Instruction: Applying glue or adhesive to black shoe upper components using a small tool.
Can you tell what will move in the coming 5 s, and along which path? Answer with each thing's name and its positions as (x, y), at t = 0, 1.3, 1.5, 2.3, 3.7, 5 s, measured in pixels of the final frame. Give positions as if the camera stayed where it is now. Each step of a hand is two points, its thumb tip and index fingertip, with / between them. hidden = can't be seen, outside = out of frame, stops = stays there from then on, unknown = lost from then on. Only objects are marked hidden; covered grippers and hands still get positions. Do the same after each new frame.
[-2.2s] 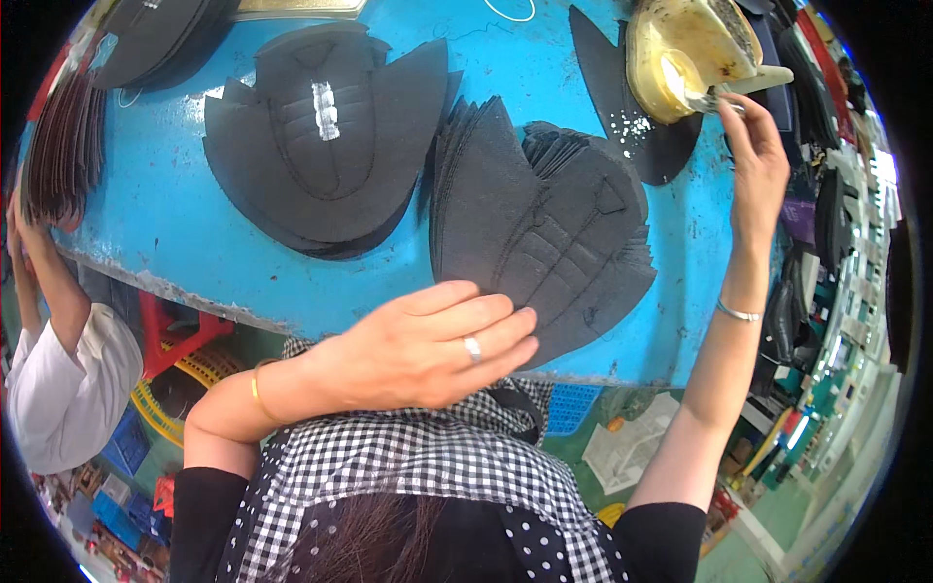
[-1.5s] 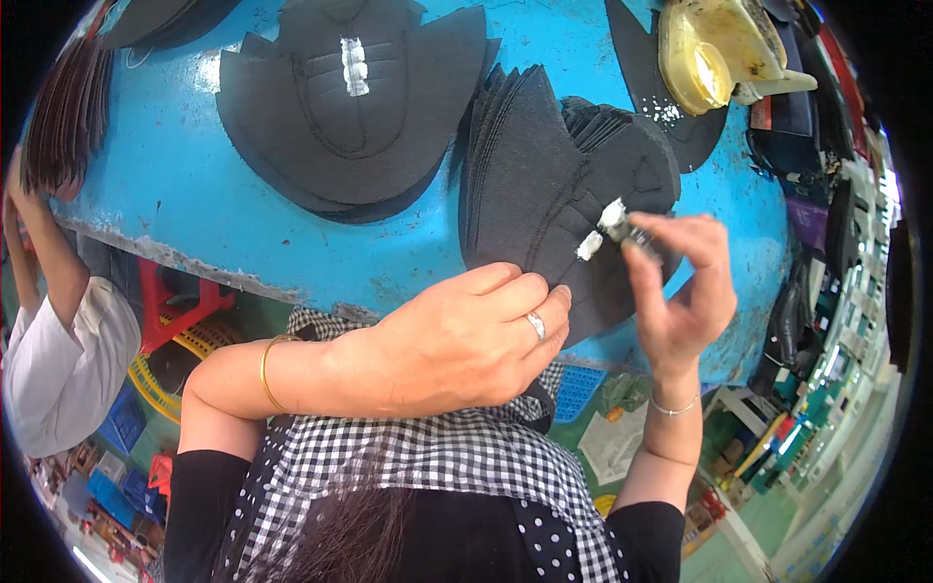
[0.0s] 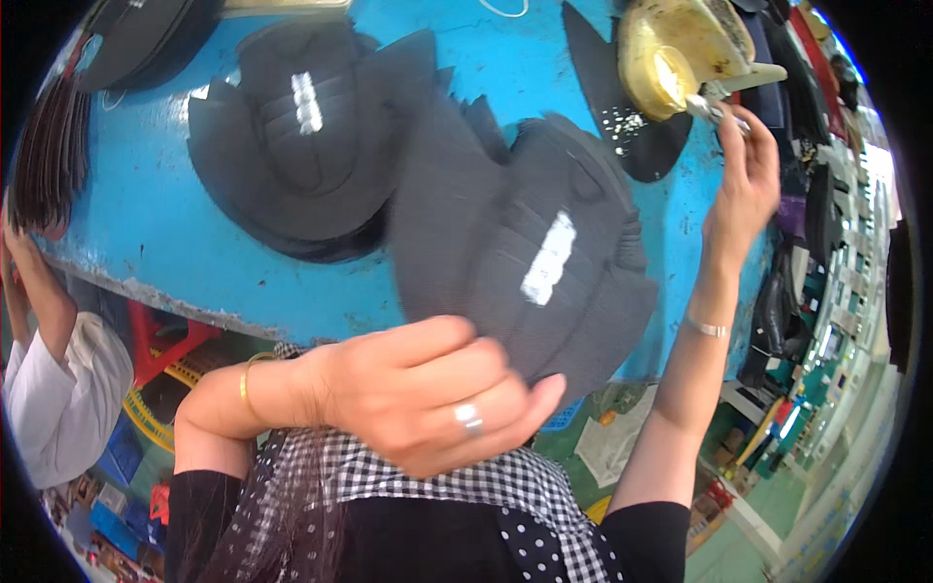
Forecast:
metal clip glue applicator: (717, 114) (580, 286) (720, 251) (573, 265) (608, 222) (580, 240)
black shoe upper: (532, 259) (326, 115) (326, 115) hidden hidden hidden
black shoe upper: hidden (539, 250) (542, 271) (335, 131) hidden hidden
black shoe upper: hidden hidden hidden (542, 249) (334, 119) hidden
black shoe upper: hidden hidden hidden hidden (539, 246) (321, 122)
left hand: (490, 381)/(532, 368) (491, 363)/(525, 332) (486, 390)/(530, 378) (478, 372)/(502, 335) (491, 369)/(516, 332) (478, 369)/(504, 333)
right hand: (725, 123)/(731, 111) (593, 290)/(618, 265) (724, 268)/(739, 243) (572, 277)/(592, 261) (601, 235)/(620, 215) (576, 257)/(592, 239)

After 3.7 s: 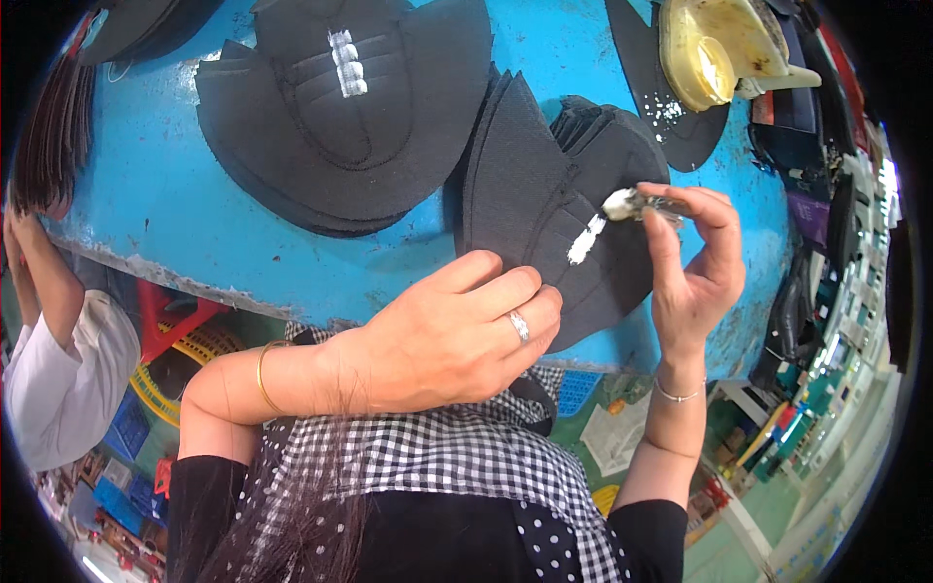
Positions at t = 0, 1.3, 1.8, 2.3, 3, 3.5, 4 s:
metal clip glue applicator: (641, 206) (613, 224) (705, 231) (634, 199) (738, 83) (636, 235) (596, 258)
black shoe upper: (569, 227) (332, 91) (332, 91) hidden hidden hidden hidden
black shoe upper: hidden (567, 229) (415, 127) (337, 85) (337, 85) hidden hidden
black shoe upper: hidden hidden (586, 258) (565, 231) (571, 233) (335, 86) (335, 86)
left hand: (513, 357)/(541, 319) (500, 357)/(529, 320) (404, 302)/(450, 254) (503, 355)/(529, 322) (456, 371)/(517, 386) (507, 362)/(535, 328) (515, 350)/(539, 317)
right hand: (633, 220)/(655, 199) (607, 242)/(627, 223) (715, 237)/(730, 217) (624, 211)/(644, 194) (727, 73)/(733, 66) (642, 238)/(657, 212) (597, 264)/(614, 240)

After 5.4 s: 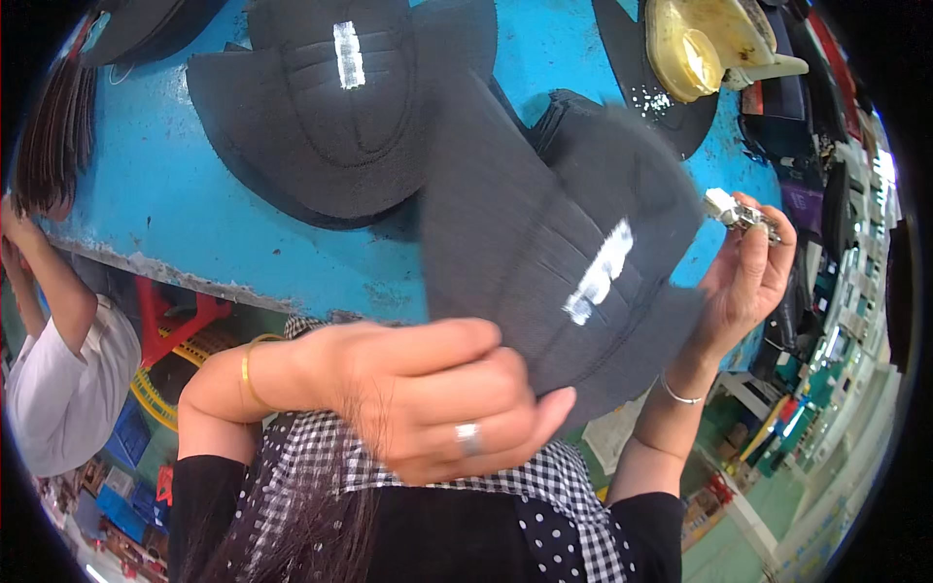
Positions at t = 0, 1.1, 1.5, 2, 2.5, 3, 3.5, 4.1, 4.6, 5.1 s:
metal clip glue applicator: (741, 214) (737, 87) (733, 89) (592, 234) (600, 239) (660, 205) (616, 175) (602, 188) (591, 199) (705, 164)
black shoe upper: (576, 270) (349, 79) hidden hidden hidden hidden hidden hidden hidden hidden
black shoe upper: hidden (590, 274) (387, 65) (387, 65) (387, 65) hidden hidden hidden hidden hidden
black shoe upper: hidden hidden (562, 212) (562, 212) (555, 215) (405, 95) (395, 87) (395, 87) hidden hidden
black shoe upper: hidden hidden hidden hidden hidden (557, 209) (557, 210) (611, 244) (370, 82) (370, 82)
left hand: (495, 388)/(541, 377) (515, 382)/(563, 369) (473, 331)/(516, 304) (498, 318)/(528, 298) (499, 319)/(529, 284) (411, 263)/(448, 223) (497, 318)/(522, 287) (521, 373)/(549, 360) (498, 323)/(525, 289) (515, 309)/(546, 280)
right hand: (740, 228)/(754, 207) (748, 101)/(750, 90) (746, 97)/(746, 85) (595, 237)/(608, 220) (609, 244)/(635, 220) (667, 211)/(685, 192) (611, 186)/(628, 168) (739, 223)/(745, 207) (593, 202)/(609, 184) (705, 163)/(721, 144)

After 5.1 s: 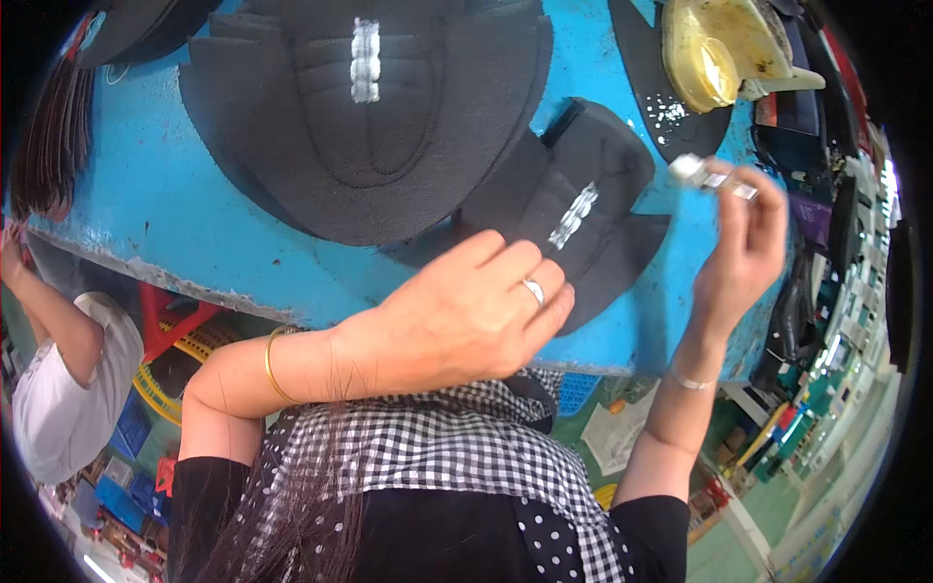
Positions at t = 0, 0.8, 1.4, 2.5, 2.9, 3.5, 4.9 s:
metal clip glue applicator: (713, 178) (743, 119) (624, 180) (598, 212) (592, 238) (731, 95) (726, 82)
black shoe upper: (564, 219) (311, 84) (325, 91) hidden hidden hidden hidden
black shoe upper: hidden hidden hidden (554, 218) (558, 215) (414, 87) (383, 81)
black shoe upper: hidden hidden hidden hidden hidden (572, 220) (593, 288)
left hand: (514, 326)/(547, 297) (301, 261)/(302, 196) (500, 335)/(528, 300) (495, 333)/(523, 300) (499, 321)/(525, 290) (426, 284)/(477, 223) (536, 394)/(585, 382)
right hand: (714, 178)/(730, 158) (759, 127)/(751, 111) (620, 191)/(637, 174) (600, 214)/(615, 196) (604, 239)/(623, 222) (731, 89)/(736, 81) (726, 75)/(736, 72)

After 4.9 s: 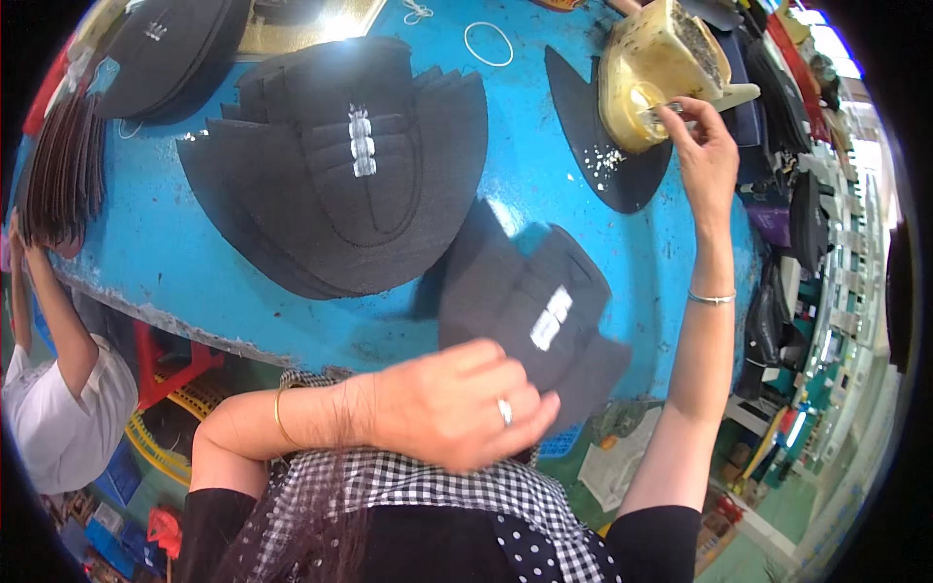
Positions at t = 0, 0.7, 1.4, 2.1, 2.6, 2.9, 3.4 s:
metal clip glue applicator: (663, 115) (639, 106) stops
black shoe upper: (536, 316) (325, 167) hidden hidden hidden hidden hidden
stack of black shoe uppers: (350, 175) (350, 175) (356, 157) (624, 349) (753, 276) stops
left hand: (503, 413)/(544, 398) (275, 306)/(222, 226) (309, 194)/(297, 132) (525, 353)/(527, 249) (501, 394)/(557, 362) (497, 391)/(554, 361) (491, 396)/(551, 362)
right hand: (661, 109)/(673, 103) (613, 188)/(595, 177) (432, 187)/(481, 116) (625, 365)/(639, 299) (747, 281)/(738, 266) (783, 303)/(772, 306) (793, 321)/(792, 322)

